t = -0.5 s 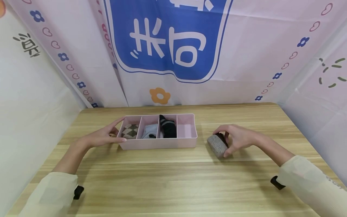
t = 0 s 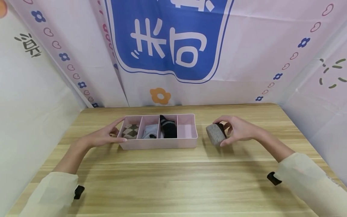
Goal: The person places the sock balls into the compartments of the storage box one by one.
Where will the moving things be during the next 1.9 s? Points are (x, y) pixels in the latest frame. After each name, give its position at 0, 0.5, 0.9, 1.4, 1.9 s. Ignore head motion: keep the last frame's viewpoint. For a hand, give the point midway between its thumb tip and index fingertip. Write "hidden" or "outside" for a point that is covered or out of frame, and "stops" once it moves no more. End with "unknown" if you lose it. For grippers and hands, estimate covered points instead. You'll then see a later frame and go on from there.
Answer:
gray and brown sock ball: (216, 134) (211, 127) (206, 121) (198, 118) (187, 121)
right hand: (212, 134) (207, 127) (202, 123) (194, 118) (182, 121)

